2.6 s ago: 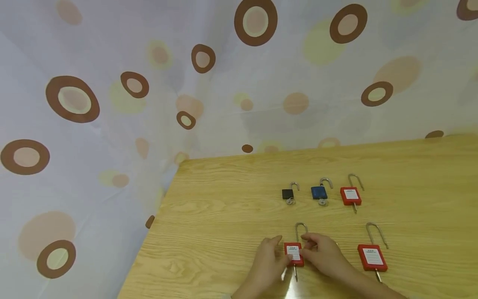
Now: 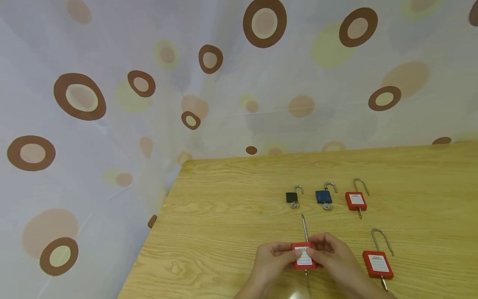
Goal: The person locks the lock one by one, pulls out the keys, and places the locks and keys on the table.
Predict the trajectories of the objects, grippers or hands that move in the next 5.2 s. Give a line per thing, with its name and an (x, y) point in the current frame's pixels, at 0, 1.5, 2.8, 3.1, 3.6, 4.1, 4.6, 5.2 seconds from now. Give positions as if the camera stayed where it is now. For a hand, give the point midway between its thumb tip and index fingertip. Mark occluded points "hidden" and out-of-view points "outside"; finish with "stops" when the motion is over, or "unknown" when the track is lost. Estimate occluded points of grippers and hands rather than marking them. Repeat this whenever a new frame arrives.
red padlock with white label: (303, 256) (316, 270) (312, 264) (311, 263) (306, 254) stops
long silver key on ring: (307, 277) (318, 293) (312, 288) (311, 287) (308, 278) stops
left hand: (302, 245) (314, 260) (311, 253) (310, 251) (304, 242) stops
right hand: (310, 239) (314, 227) (312, 223) (310, 226) (317, 221) (310, 263) (308, 265) (310, 270)

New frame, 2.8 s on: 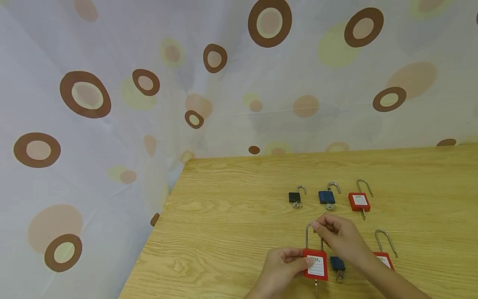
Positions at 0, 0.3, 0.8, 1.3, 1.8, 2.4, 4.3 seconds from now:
red padlock with white label: (315, 264) (314, 263) (309, 254) (305, 252) (307, 253) (307, 255) (296, 250)
long silver key on ring: (316, 287) (315, 286) (311, 278) (309, 275) (310, 277) (307, 278) hidden
left hand: (314, 253) (313, 251) (307, 242) (304, 241) (306, 244) (305, 244) (297, 242)
right hand: (315, 223) (313, 226) (320, 221) (313, 263) (311, 265) (313, 271) unknown

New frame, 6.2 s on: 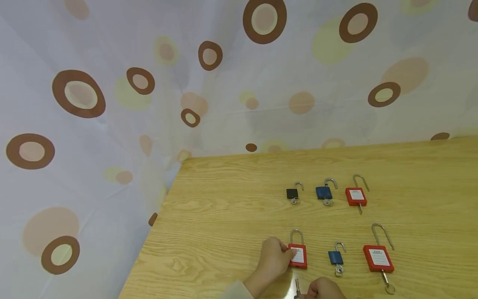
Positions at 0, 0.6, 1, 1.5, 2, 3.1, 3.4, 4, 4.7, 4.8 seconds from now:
small blue padlock: (335, 257) (335, 257) (335, 257) (335, 258) (333, 256) (333, 245) (331, 246) (339, 258) stops
small silver key: (339, 270) (339, 270) (339, 270) (340, 270) (339, 267) (339, 259) (337, 259) (342, 273) stops
left hand: (298, 250) (295, 242) (327, 234) unknown

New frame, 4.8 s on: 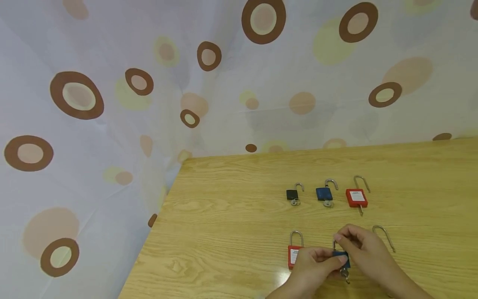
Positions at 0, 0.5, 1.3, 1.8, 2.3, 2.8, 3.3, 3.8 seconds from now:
small blue padlock: (341, 260) (340, 259) (339, 259) (339, 258) (337, 258) (338, 261) (337, 260) (331, 249)
small silver key: (344, 273) (343, 273) (341, 273) (338, 272) (338, 271) (339, 274) (340, 272) (336, 263)
left hand: (346, 253) (347, 253) (345, 250) (343, 249) (342, 249) (343, 253) (341, 250) (334, 241)
right hand: (335, 234) (335, 234) (335, 235) (338, 236) (335, 238) (336, 241) (337, 237) (340, 256)

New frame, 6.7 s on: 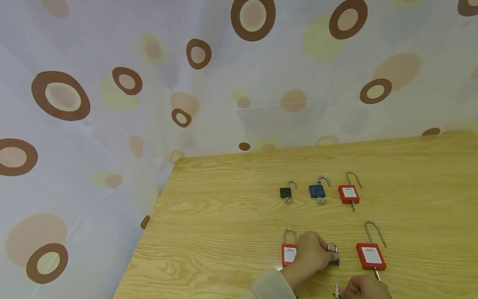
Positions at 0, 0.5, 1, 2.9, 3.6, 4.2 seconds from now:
red padlock with white label: (371, 256) (371, 256) (371, 256) (371, 256) (353, 248) (348, 271)
long silver key on ring: (377, 276) (377, 276) (377, 276) (377, 278) (354, 265) (347, 289)
left hand: (336, 251) (338, 253) (334, 255) (368, 246) (354, 239) (349, 257)

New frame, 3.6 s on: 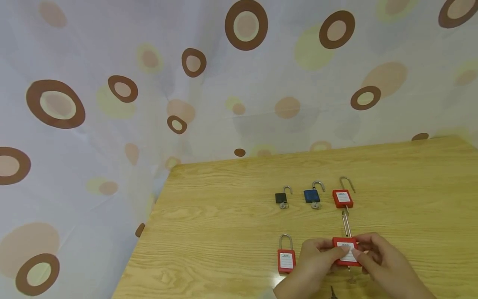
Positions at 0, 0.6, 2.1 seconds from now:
red padlock with white label: (346, 251) (342, 273) (329, 246)
long silver key on ring: (349, 268) (342, 292) (333, 270)
left hand: (348, 242) (344, 261) (330, 234)
right hand: (355, 239) (339, 229) (335, 260)

